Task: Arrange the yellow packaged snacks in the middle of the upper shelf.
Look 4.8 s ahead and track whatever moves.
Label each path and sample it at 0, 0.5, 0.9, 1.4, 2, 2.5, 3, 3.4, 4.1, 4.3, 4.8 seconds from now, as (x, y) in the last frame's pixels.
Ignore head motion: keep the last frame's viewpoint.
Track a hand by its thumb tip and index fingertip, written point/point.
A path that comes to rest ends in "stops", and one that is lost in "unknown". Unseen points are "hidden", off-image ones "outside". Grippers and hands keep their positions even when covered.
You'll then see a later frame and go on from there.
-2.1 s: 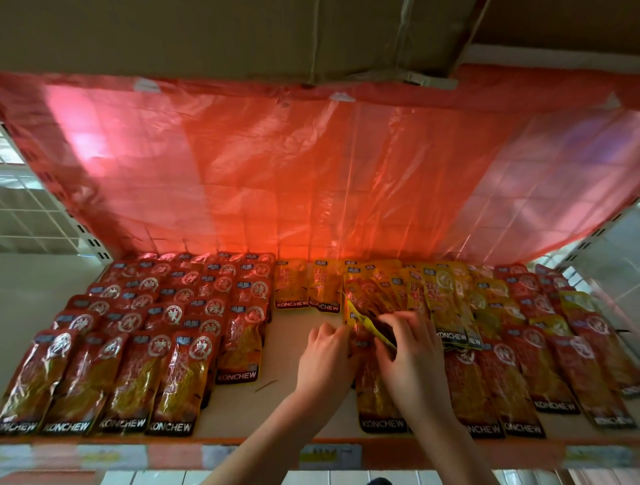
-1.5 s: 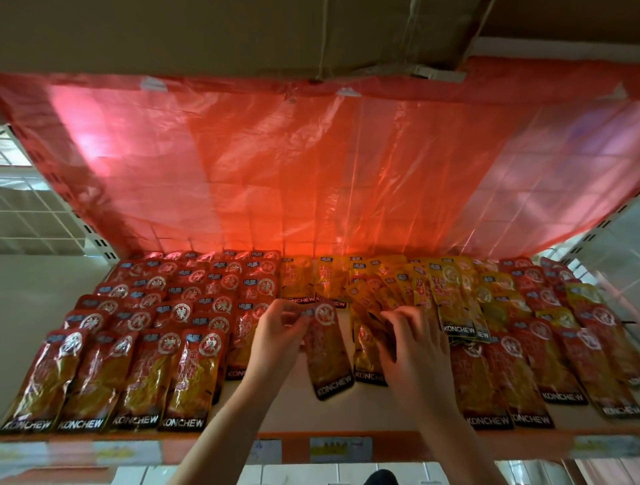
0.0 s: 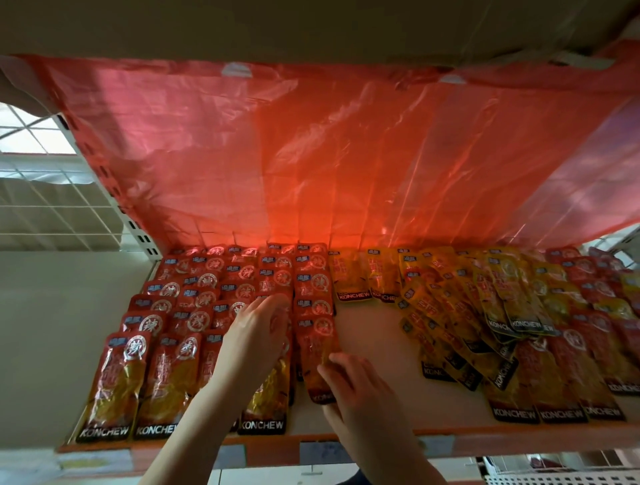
red KONCHEW snack packet: (318, 360) (313, 365) (311, 374) (306, 379) (309, 379) stops
left hand: (283, 310)/(290, 294) (285, 349)/(287, 321) (279, 387)/(285, 330) (287, 368)/(285, 327) (362, 360)/(366, 347) (419, 346)/(415, 335) (427, 313)/(415, 306) (414, 303)/(407, 299) (413, 308)/(418, 300) (419, 310)/(426, 298) (415, 315)/(414, 291)
right hand: (315, 424)/(318, 379) (315, 344)/(327, 316) (302, 347)/(308, 317) (295, 353)/(306, 322) (416, 326)/(412, 311) (444, 338)/(444, 316) (473, 321)/(470, 310) (480, 318)/(472, 310) (473, 323)/(467, 315) stops

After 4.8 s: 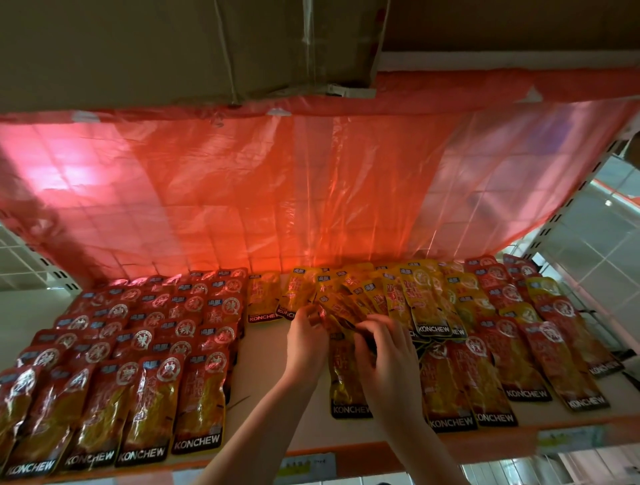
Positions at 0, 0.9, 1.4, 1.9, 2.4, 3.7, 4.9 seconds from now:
red KONCHEW snack packet: (337, 340) (342, 335) (335, 320) (267, 313) (269, 378) (206, 393) (197, 405)
left hand: (319, 331)/(322, 308) (326, 311)/(322, 292) (328, 303)/(334, 298) (234, 288)/(237, 280) (248, 333)/(254, 325) (201, 354)/(215, 324) (165, 405)/(159, 355)
right hand: (358, 335)/(358, 327) (371, 329)/(374, 321) (371, 328)/(374, 321) (349, 359)/(360, 341) (273, 366)/(286, 343) (218, 374)/(223, 356) (203, 377)/(228, 355)

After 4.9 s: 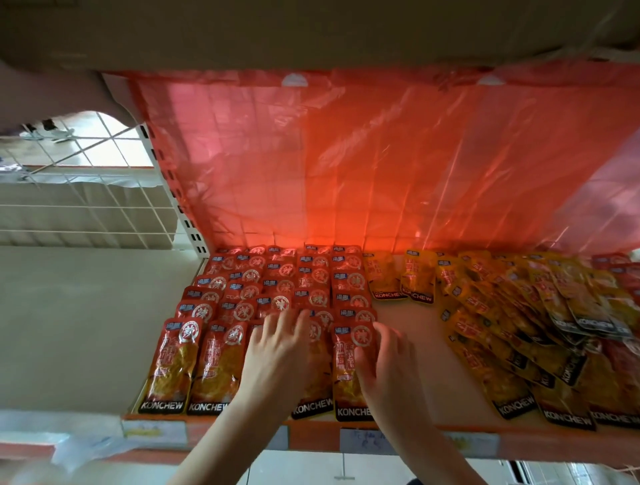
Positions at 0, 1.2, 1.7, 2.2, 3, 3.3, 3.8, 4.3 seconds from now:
yellow KONCHEW snack packet: (418, 276) (418, 276) (418, 276) (415, 266) (416, 267) (416, 266) (400, 257) (389, 282)
left hand: (318, 367)/(306, 320) (327, 340)/(325, 314) (395, 322)/(397, 308) (386, 301)/(383, 297) (371, 316)/(382, 296) (375, 319)/(385, 300) (389, 262)/(397, 265) (387, 291)/(402, 279)
right hand: (358, 345)/(369, 327) (351, 344)/(370, 320) (420, 333)/(413, 318) (385, 292)/(381, 264) (399, 291)/(396, 268) (414, 284)/(407, 276) (416, 268)/(423, 267) (410, 295)/(401, 265)

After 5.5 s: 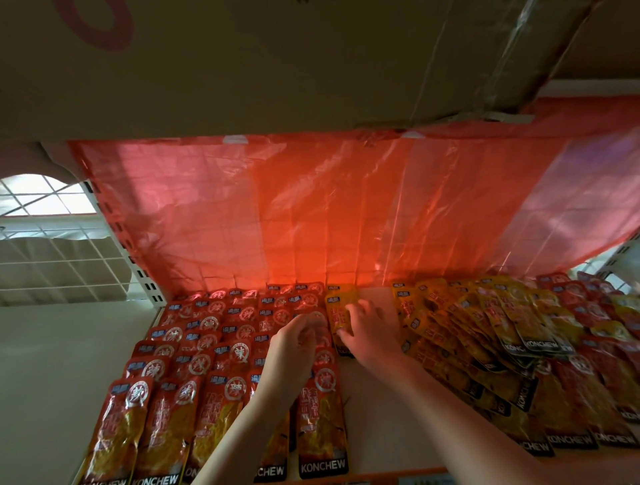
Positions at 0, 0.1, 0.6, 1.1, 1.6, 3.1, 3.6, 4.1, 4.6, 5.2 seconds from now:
yellow KONCHEW snack packet: (342, 322) (343, 323) (341, 321) (346, 307) stops
yellow KONCHEW snack packet: hidden hidden hidden hidden (440, 358) (359, 323) (350, 344) (349, 345) (348, 340) (355, 336)
left hand: (309, 328)/(329, 320) (310, 330)/(330, 323) (317, 332)/(340, 327) (340, 337)/(360, 331) (420, 345)/(422, 343) (333, 333)/(349, 330) (312, 344)/(330, 344) (327, 356)/(341, 355) (337, 368)/(349, 366) (286, 395)/(281, 364)
right hand: (336, 325)/(346, 301) (336, 324)/(347, 302) (342, 318)/(360, 293) (379, 318)/(378, 303) (461, 362)/(464, 339) (388, 331)/(375, 309) (361, 373)/(345, 345) (346, 345)/(360, 311) (349, 345)/(353, 327) (305, 400)/(311, 370)

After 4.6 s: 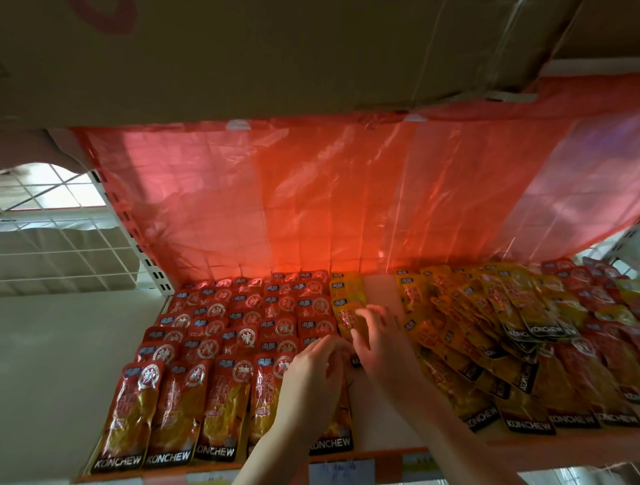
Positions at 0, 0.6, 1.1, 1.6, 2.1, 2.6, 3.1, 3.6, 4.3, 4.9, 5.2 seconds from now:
red KONCHEW snack packet: (334, 405) (316, 403) (329, 401) stops
yellow KONCHEW snack packet: hidden hidden hidden hidden hidden (472, 332) (471, 325) (433, 324) (373, 328) (364, 353) (365, 358)
left hand: (341, 350)/(353, 348) (292, 377)/(287, 348) (310, 349)/(314, 337) (366, 378)/(367, 341) (367, 380)/(371, 343) (465, 335)/(460, 323) (479, 329)/(476, 337) (415, 323)/(420, 327) (335, 323)/(342, 325) (337, 335)/(347, 335) (355, 371)/(359, 349)
right hand: (353, 330)/(357, 312) (310, 382)/(316, 354) (345, 372)/(343, 357) (405, 349)/(386, 332) (416, 331)/(397, 326) (487, 342)/(492, 320) (496, 339)/(484, 328) (486, 330)/(472, 311) (408, 338)/(389, 313) (361, 408)/(361, 368) (380, 372)/(372, 353)

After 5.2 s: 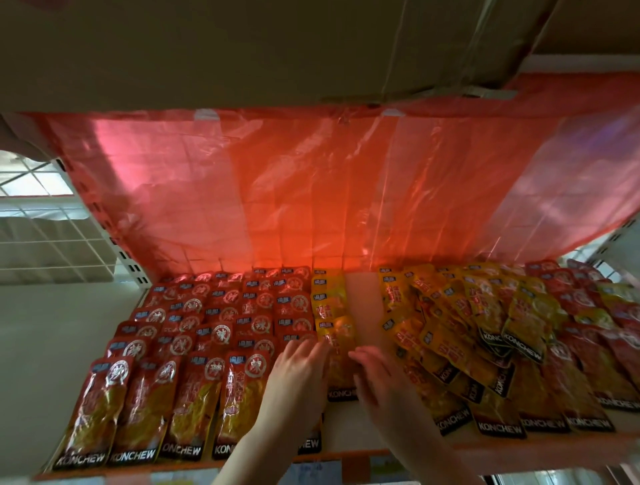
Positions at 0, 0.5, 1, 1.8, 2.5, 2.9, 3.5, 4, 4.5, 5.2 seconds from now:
yellow KONCHEW snack packet: (339, 358) (341, 356) (337, 343) (344, 337) stops
yellow KONCHEW snack packet: hidden hidden hidden hidden (437, 348) (439, 344) (381, 363) (351, 349) (344, 372) (341, 381)
left hand: (329, 371)/(333, 349) (335, 407)/(335, 374) (340, 412)/(349, 376) (386, 378)/(392, 369) (441, 344)/(421, 327) (417, 332)/(414, 332) (341, 329)/(344, 321) (303, 334)/(314, 327) (296, 332)/(307, 332) (313, 329)/(320, 311)
right hand: (353, 373)/(346, 353) (361, 348)/(351, 335) (334, 296)/(335, 280) (410, 329)/(398, 318) (449, 364)/(445, 352) (464, 362)/(457, 347) (384, 429)/(371, 366) (363, 368)/(352, 348) (327, 426)/(334, 379) (335, 402)/(342, 348)

